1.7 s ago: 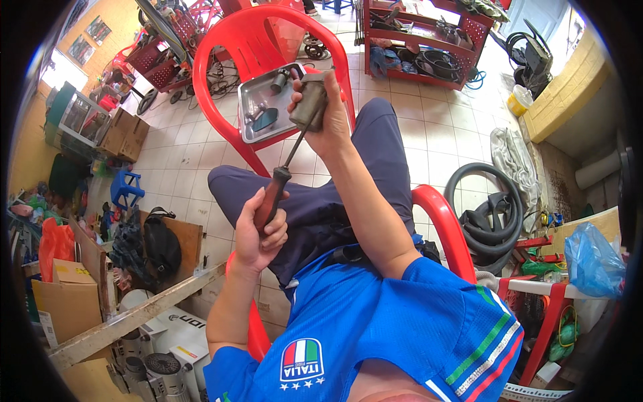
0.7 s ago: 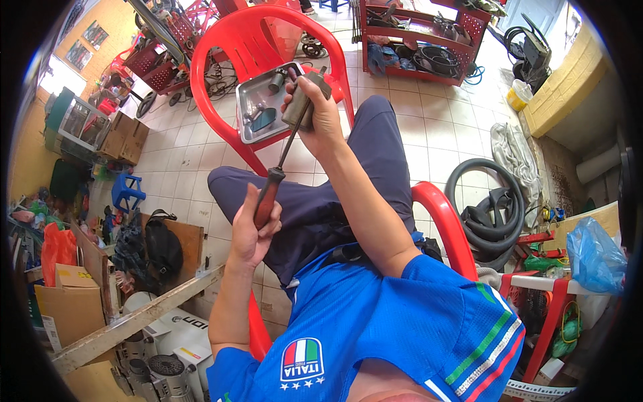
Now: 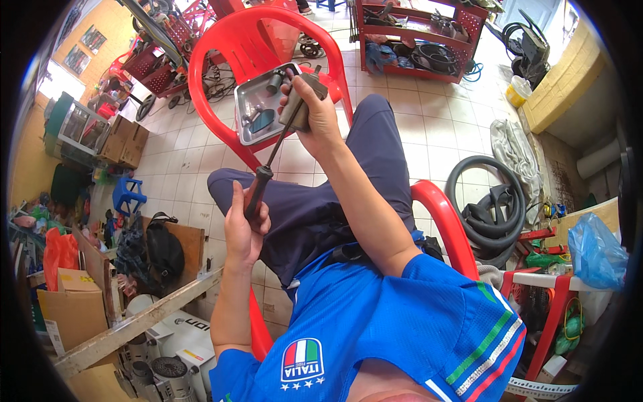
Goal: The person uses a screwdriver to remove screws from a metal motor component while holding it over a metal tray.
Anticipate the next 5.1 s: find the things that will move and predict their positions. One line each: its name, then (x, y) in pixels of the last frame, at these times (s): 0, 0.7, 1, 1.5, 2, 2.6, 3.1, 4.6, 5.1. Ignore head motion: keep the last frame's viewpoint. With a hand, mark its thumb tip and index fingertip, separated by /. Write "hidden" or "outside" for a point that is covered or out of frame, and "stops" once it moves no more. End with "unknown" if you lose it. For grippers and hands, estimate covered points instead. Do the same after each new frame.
red and black handled screwdriver: (264, 173) (267, 176) (267, 174) (271, 174) (269, 165) (276, 174) (279, 180) (273, 186) (275, 189)
cylindrical metal motor: (302, 103) (301, 105) (303, 104) (303, 104) (312, 101) (305, 101) (302, 104) (294, 110) (292, 111)
left hand: (237, 184)/(260, 185) (251, 185)/(263, 190) (266, 196)/(255, 189) (241, 186)/(267, 188) (245, 185)/(249, 182) (243, 185)/(280, 200) (271, 192)/(278, 193) (272, 191)/(280, 198) (275, 192)/(278, 192)
right hand: (300, 80)/(294, 78) (320, 73)/(294, 79) (337, 72)/(296, 79) (329, 70)/(299, 79) (335, 70)/(311, 74) (309, 73)/(304, 78) (333, 72)/(296, 79) (319, 75)/(286, 80) (316, 77)/(285, 79)

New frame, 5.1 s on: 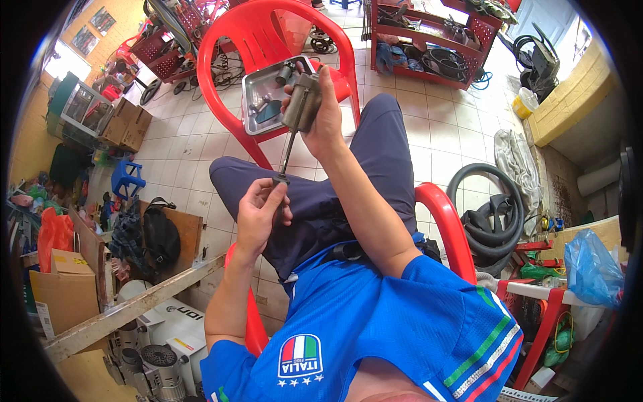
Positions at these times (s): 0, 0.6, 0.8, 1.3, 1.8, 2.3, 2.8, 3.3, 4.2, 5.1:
red and black handled screwdriver: (280, 180) (281, 178) (280, 178) (279, 179) (267, 175) (265, 173) (265, 172) (265, 173) (266, 174) (261, 171)
left hand: (280, 183)/(283, 183) (277, 181)/(284, 180) (279, 182)/(283, 179) (283, 183)/(283, 182) (272, 181)/(272, 177) (270, 178)/(269, 177) (269, 178)/(267, 177) (270, 177)/(268, 174) (272, 177)/(269, 174) (264, 175)/(259, 170)
right hand: (331, 70)/(298, 70) (330, 70)/(298, 70) (330, 69)/(297, 71) (331, 70)/(298, 71) (359, 73)/(304, 69) (346, 73)/(297, 69) (343, 71)/(300, 75) (346, 71)/(295, 70) (351, 72)/(293, 70) (327, 70)/(290, 73)

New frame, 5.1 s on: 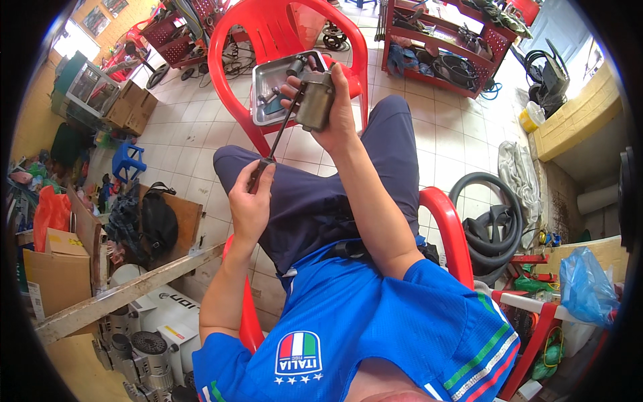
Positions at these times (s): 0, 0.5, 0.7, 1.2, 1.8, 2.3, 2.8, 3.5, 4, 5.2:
red and black handled screwdriver: (267, 162) (269, 164) (272, 163) (269, 159) (270, 155) (274, 157) (280, 153) (274, 147) (281, 157) (273, 165)
cylindrical metal motor: (316, 100) (317, 100) (320, 99) (321, 97) (325, 96) (327, 96) (332, 97) (333, 94) (329, 96) (320, 101)
left hand: (270, 166)/(265, 161) (279, 170)/(263, 158) (278, 174)/(263, 160) (271, 171)/(265, 160) (273, 171)/(260, 163) (255, 164)/(267, 167) (279, 176)/(262, 161) (261, 165)/(259, 163) (250, 161)/(280, 181) (224, 162)/(270, 176)
right hand: (344, 66)/(305, 66) (347, 66)/(308, 64) (350, 67)/(310, 66) (355, 67)/(314, 67) (362, 68)/(312, 64) (364, 68)/(314, 63) (369, 70)/(324, 64) (371, 68)/(325, 63) (367, 67)/(319, 61) (355, 69)/(312, 65)

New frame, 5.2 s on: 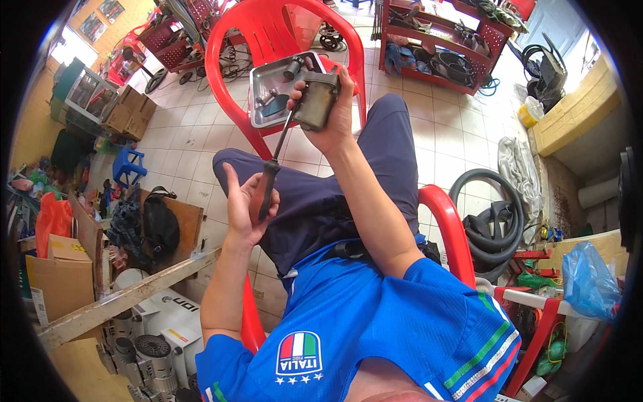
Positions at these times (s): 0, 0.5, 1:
red and black handled screwdriver: (271, 167) (291, 144) (276, 159)
cylindrical metal motor: (316, 102) (343, 95) (324, 95)
left hand: (223, 165)/(269, 178) (287, 179)/(273, 160) (239, 167)/(287, 170)
right hand: (350, 69)/(307, 66) (377, 68)/(339, 70) (361, 66)/(312, 62)

